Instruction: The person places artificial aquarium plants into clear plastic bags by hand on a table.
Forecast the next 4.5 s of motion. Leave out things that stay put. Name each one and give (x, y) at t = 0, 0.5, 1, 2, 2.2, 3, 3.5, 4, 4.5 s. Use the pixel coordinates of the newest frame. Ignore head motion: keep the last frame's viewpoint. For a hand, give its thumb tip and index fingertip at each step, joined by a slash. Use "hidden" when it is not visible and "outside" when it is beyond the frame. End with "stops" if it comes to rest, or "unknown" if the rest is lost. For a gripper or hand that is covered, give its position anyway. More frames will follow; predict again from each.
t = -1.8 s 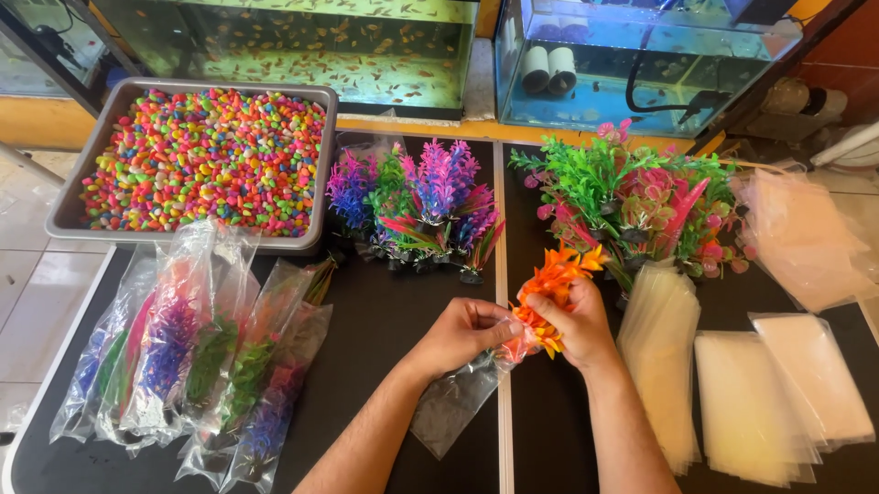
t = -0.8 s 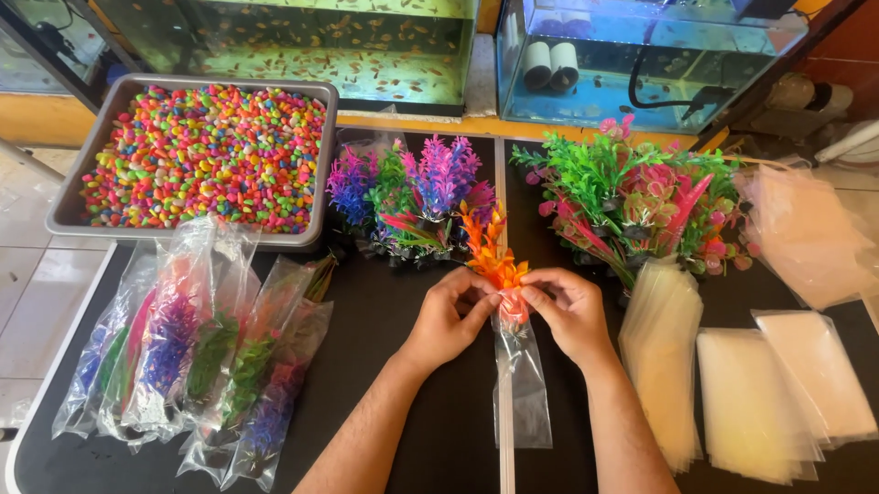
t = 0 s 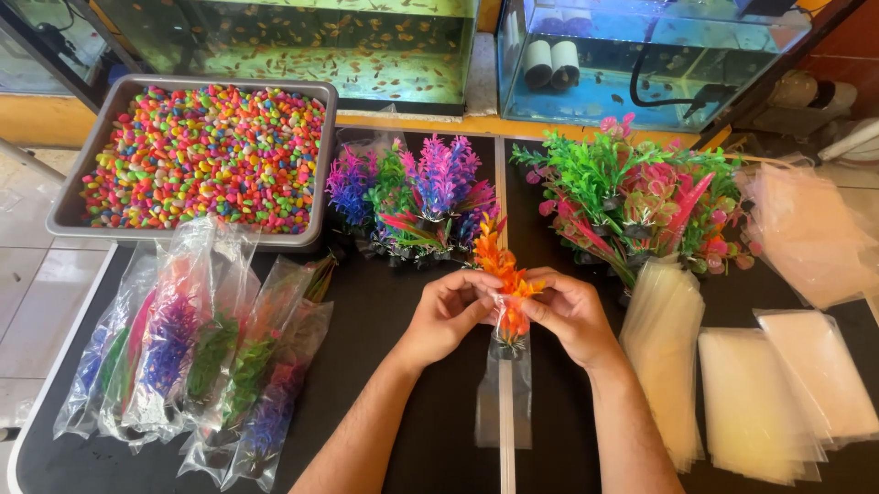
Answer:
orange artificial aquarium plant: (505, 285) (509, 289) (497, 288) (506, 293) (521, 286) (528, 299) (506, 281) (512, 292) (522, 293)
narrow clear plastic bag: (505, 370) (496, 373) (464, 375) (474, 361) (493, 352) (493, 350) (482, 346) stops
left hand: (494, 299)/(502, 282) (504, 298)/(499, 290) (499, 293)/(492, 276) (491, 286)/(484, 248) (524, 323)/(522, 317) (523, 337)/(518, 328) (497, 299)/(512, 310) (500, 307)/(521, 313) (499, 308)/(512, 318)
right hand: (523, 300)/(521, 290) (528, 297)/(532, 296) (512, 305)/(516, 301) (527, 301)/(531, 298) (546, 284)/(549, 283) (563, 277)/(568, 249) (518, 289)/(519, 266) (526, 287)/(528, 282) (556, 281)/(559, 276)

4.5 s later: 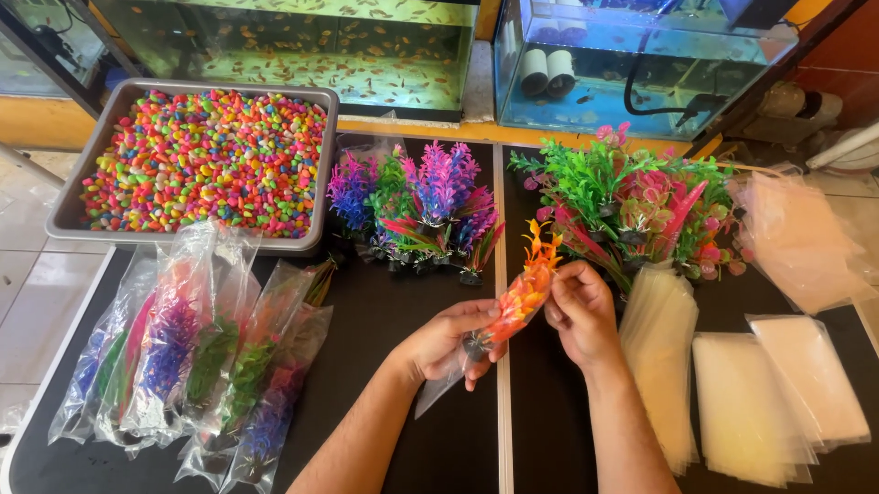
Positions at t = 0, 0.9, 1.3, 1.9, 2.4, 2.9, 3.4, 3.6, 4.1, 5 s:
orange artificial aquarium plant: (522, 295) (538, 332) (534, 330) (514, 351) (503, 313) (514, 331) (520, 339) (524, 345) (516, 347) (473, 390)
narrow clear plastic bag: (485, 343) (489, 391) (490, 374) (477, 382) (475, 366) (499, 378) (513, 382) (523, 391) (514, 385) (469, 399)
left hand: (499, 310)/(512, 320) (539, 349)/(539, 346) (534, 346)/(538, 339) (532, 338)/(533, 335) (508, 302)/(506, 293) (513, 308)/(512, 290) (512, 312)/(510, 302) (517, 326)/(512, 316) (508, 305)/(502, 301) (508, 312)/(504, 309)
right hand: (555, 284)/(558, 279) (536, 297)/(540, 257) (561, 298)/(522, 255) (530, 323)/(528, 313) (512, 303)/(518, 289) (535, 290)/(534, 287) (534, 291)/(532, 288) (527, 298)/(524, 295) (522, 304)/(524, 305) (508, 332)/(509, 339)

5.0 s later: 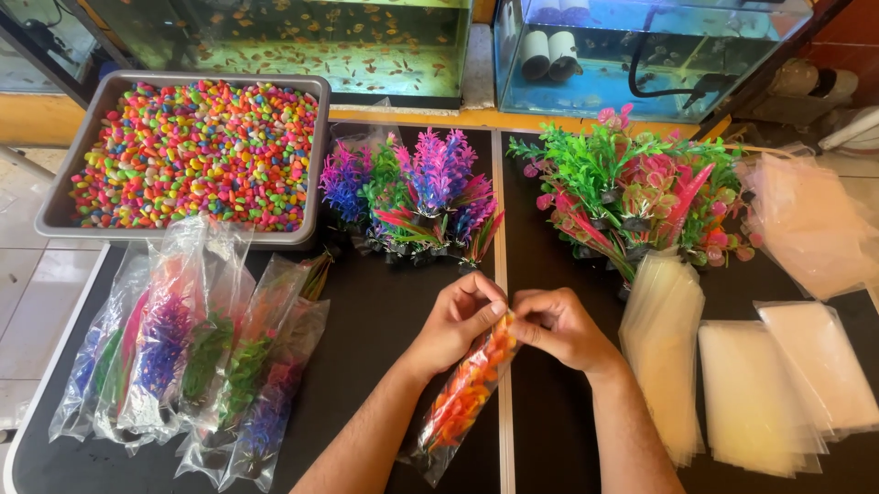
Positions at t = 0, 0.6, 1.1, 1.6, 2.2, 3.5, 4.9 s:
orange artificial aquarium plant: (471, 384) (514, 333) (501, 328) (507, 315) (513, 335) (524, 331) (515, 328)
narrow clear plastic bag: (467, 394) (512, 339) (497, 337) (504, 322) (509, 340) (520, 336) (514, 331)
left hand: (506, 305)/(502, 301) (520, 339)/(520, 286) (503, 322)/(521, 277) (517, 331)/(514, 270) (521, 345)/(524, 279) (528, 354)/(533, 306) (486, 385)/(467, 384)
right hand: (506, 325)/(508, 332) (591, 262)/(595, 256) (556, 301)/(555, 253) (611, 279)/(586, 253) (568, 276)/(563, 286) (578, 269)/(584, 272) (567, 266)/(569, 238)

